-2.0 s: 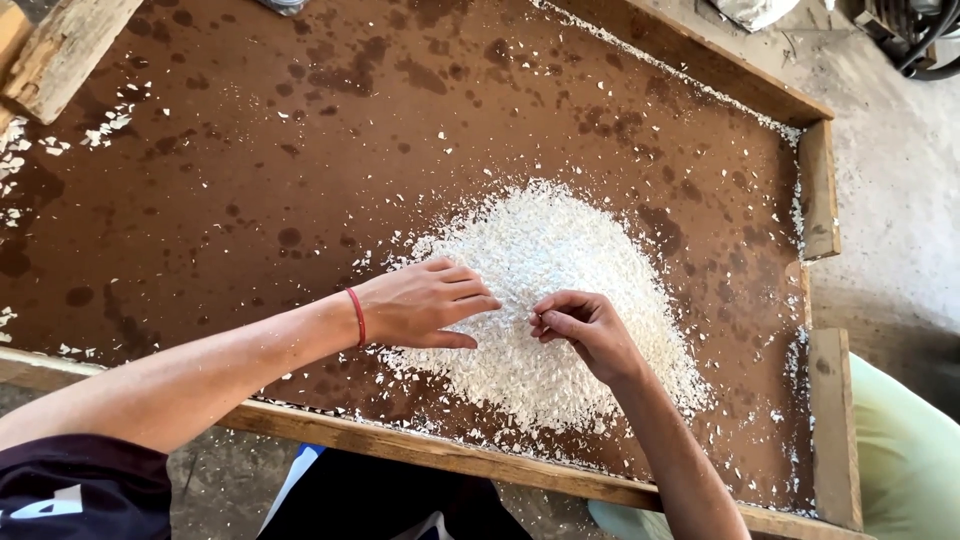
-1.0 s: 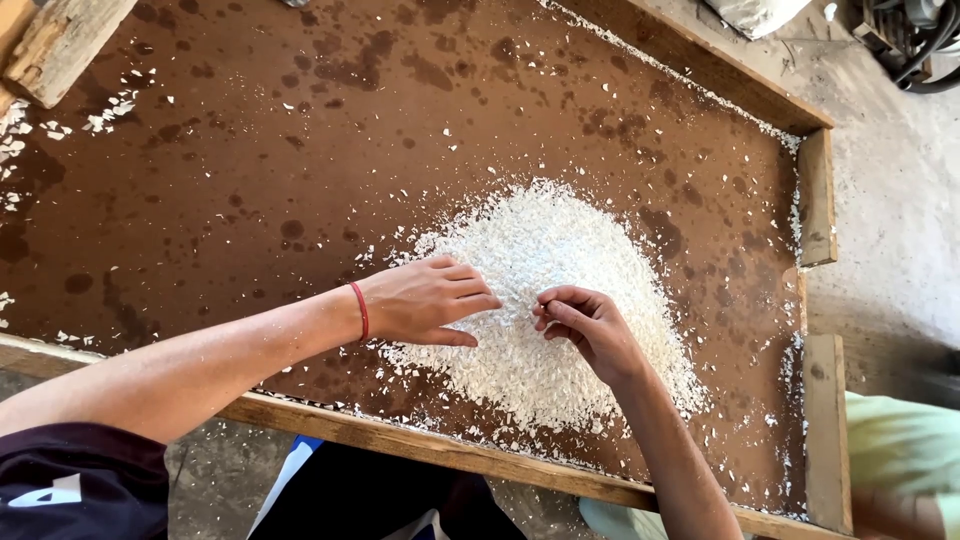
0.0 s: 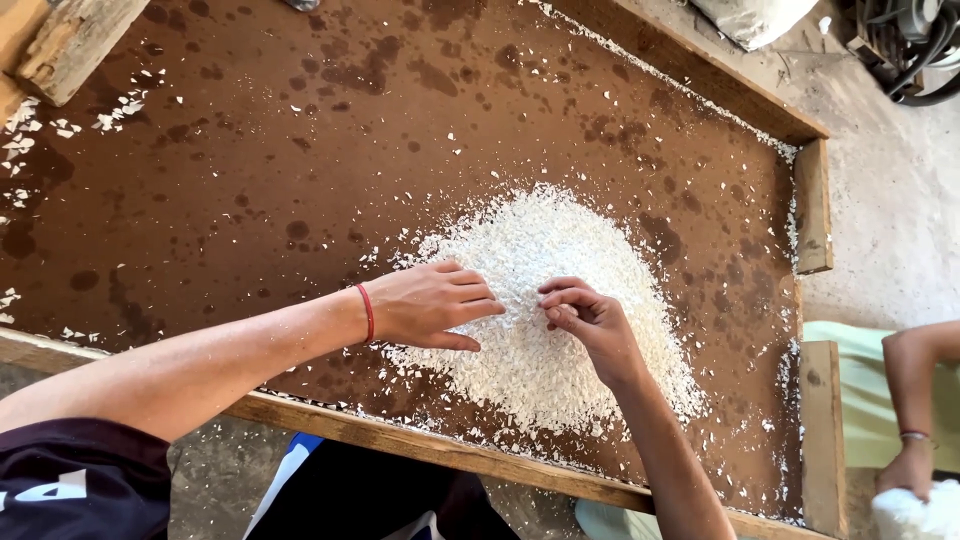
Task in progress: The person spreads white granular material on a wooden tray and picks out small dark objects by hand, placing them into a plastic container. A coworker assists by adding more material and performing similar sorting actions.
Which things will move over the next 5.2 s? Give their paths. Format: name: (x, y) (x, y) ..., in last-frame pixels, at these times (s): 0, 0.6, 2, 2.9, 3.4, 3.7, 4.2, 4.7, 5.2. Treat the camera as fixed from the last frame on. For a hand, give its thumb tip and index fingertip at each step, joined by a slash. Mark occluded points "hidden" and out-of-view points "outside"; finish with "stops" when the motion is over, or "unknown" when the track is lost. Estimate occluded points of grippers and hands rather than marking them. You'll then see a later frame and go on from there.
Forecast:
pile of white granular flakes: (540, 305) (540, 305) (540, 305) (540, 305) (540, 305) (540, 305) (540, 305) (558, 308) (561, 305)
left hand: (482, 353)/(489, 315) (480, 365)/(492, 333) (480, 335)/(468, 333) (484, 307)/(474, 311) (474, 380)/(514, 298) (473, 396)/(522, 298) (476, 398)/(525, 306) (457, 289)/(466, 273) (479, 254)/(495, 248)
right hand: (546, 311)/(543, 304) (545, 303)/(543, 296) outside (382, 19)/(379, 3) (553, 408)/(546, 390) (538, 383)/(528, 361) (557, 380)/(548, 364) (534, 378)/(522, 372) (527, 365)/(515, 352)

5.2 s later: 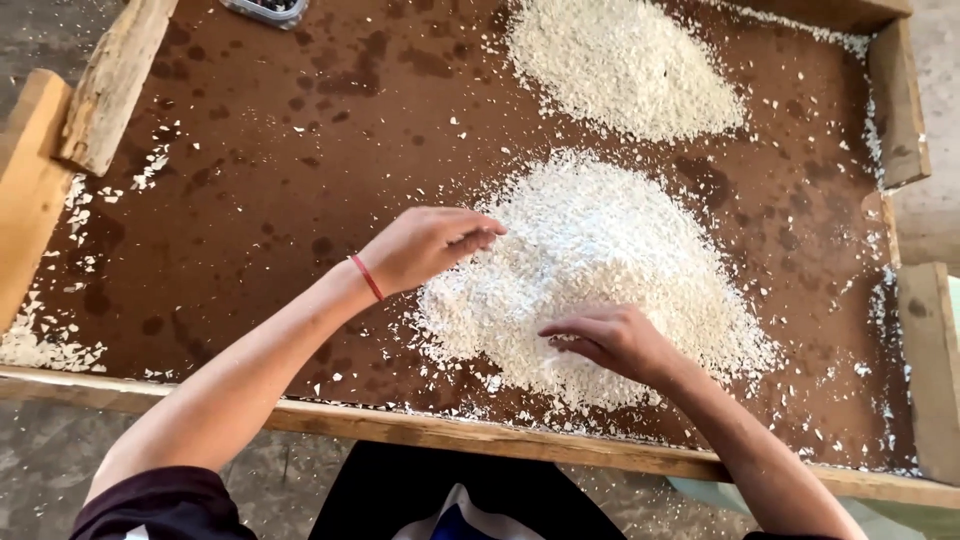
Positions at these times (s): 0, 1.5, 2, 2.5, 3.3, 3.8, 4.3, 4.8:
pile of white granular flakes: (593, 278) (573, 261) (590, 273) (572, 274) (575, 283) (586, 278) (585, 278) (586, 287)
left hand: (485, 247)/(502, 236) (301, 189)/(341, 138) (384, 311)/(412, 235) (344, 237)/(352, 165) (389, 367)/(437, 296) (378, 276)/(392, 202) (382, 273)/(400, 202) (445, 320)/(465, 240)
right hand: (560, 347)/(546, 336) (354, 395)/(338, 322) (405, 293)/(431, 222) (337, 383)/(333, 312) (473, 287)/(466, 219) (407, 361)/(405, 302) (380, 411)/(367, 346) (532, 244)/(531, 206)

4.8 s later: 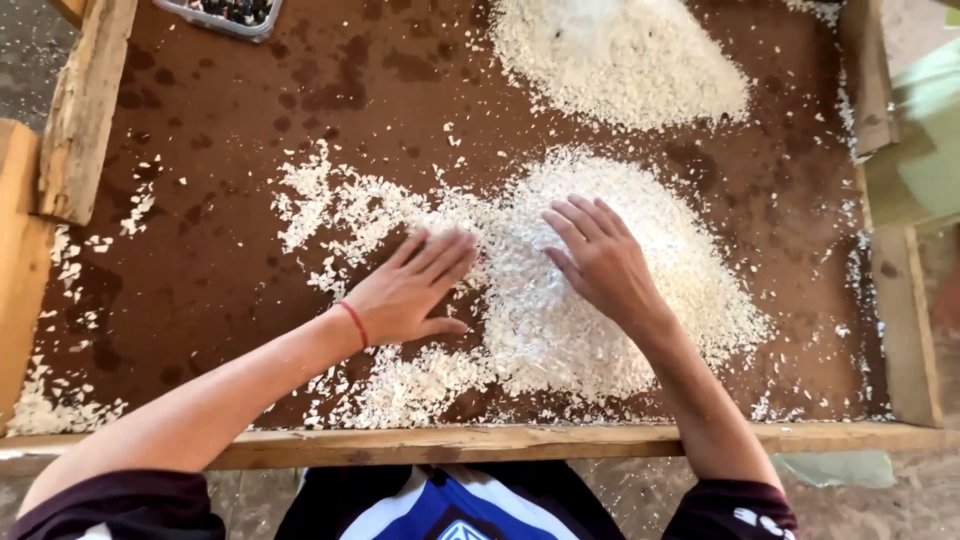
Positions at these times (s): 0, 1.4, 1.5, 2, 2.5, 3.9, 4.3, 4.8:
left hand: (470, 337)/(479, 254) (461, 378)/(491, 296) (461, 378)/(491, 297) (459, 379)/(490, 298) (459, 378)/(489, 298) (452, 378)/(485, 299) stops
right hand: (543, 250)/(540, 214) (530, 254)/(534, 246) (529, 252)/(533, 245) (544, 250)/(543, 243) (559, 234)/(553, 215) (538, 242)/(534, 230) (544, 233)/(539, 212) (509, 244)/(500, 235)

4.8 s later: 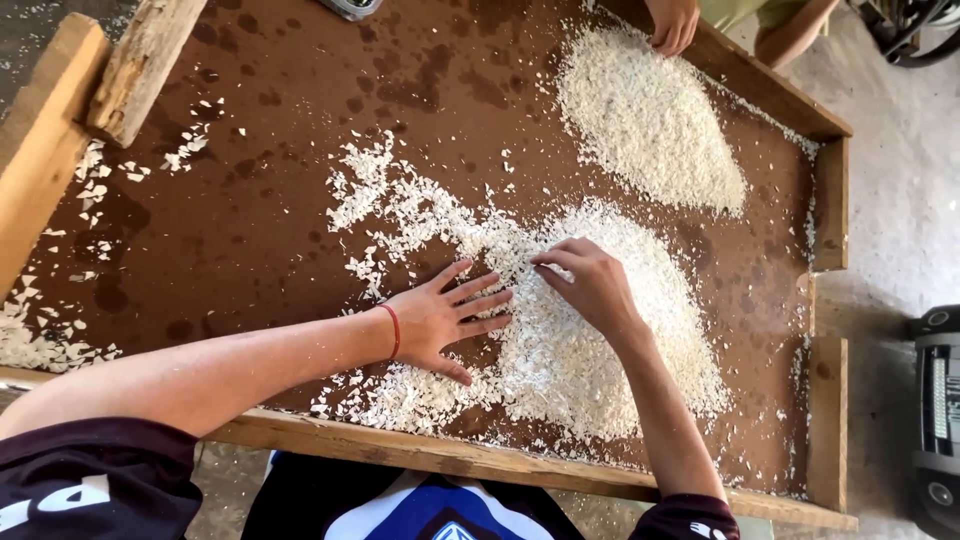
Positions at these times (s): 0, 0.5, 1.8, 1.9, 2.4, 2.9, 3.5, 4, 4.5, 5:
left hand: (468, 389)/(509, 320) (468, 388)/(509, 320) (466, 387)/(508, 319) (467, 387)/(509, 319) (467, 386)/(508, 318) (467, 388)/(508, 319) (471, 390)/(510, 323) (482, 409)/(494, 346) (484, 399)/(498, 333) (479, 407)/(507, 333)
right hand: (538, 273)/(533, 262) (527, 275)/(524, 268) (529, 276)/(527, 267) (528, 275)/(527, 266) (522, 272)/(528, 269) (558, 268)/(553, 268) (536, 290)/(530, 287) (445, 337)/(451, 329) (470, 324)/(464, 322) (549, 240)/(550, 235)

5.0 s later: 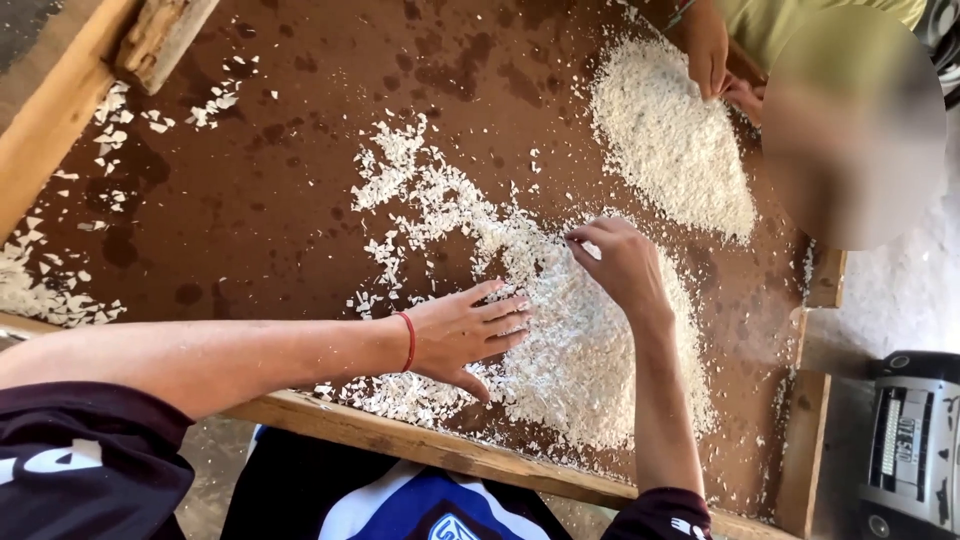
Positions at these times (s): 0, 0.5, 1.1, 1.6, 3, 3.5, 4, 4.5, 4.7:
right hand: (569, 246)/(570, 241) (562, 249)/(569, 247) (562, 260)/(570, 257) (573, 256)/(569, 255) outside (478, 247)/(467, 245) (472, 348)/(462, 334) (582, 81)/(559, 112) outside

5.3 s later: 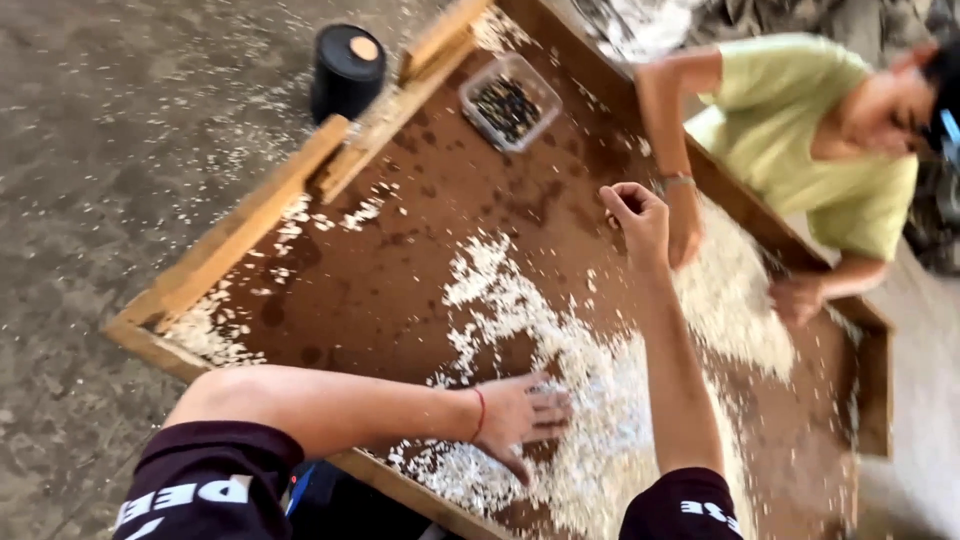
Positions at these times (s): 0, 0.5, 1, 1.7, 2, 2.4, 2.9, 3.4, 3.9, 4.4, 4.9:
pile of white granular flakes: (615, 435) (615, 435) (658, 440) (642, 437) (652, 440) (655, 449) stops
left hand: (528, 489)/(568, 431) (536, 465)/(570, 407) (556, 425)/(579, 368) (541, 468)/(585, 410) (566, 518)/(639, 461) (566, 503)/(641, 451) (559, 534)/(618, 513) (571, 536)/(645, 512) outside/(642, 530) outside/(637, 532) (538, 535)/(606, 508)
right hand: (602, 191)/(608, 200) (634, 413)/(638, 392) (523, 531)/(499, 464) (580, 431)/(598, 374) (605, 427)/(611, 372) (658, 419)/(670, 367) (732, 423)/(739, 376) (744, 430)/(740, 378) (730, 427)/(732, 377) (718, 426)/(723, 379) (669, 423)/(677, 375)

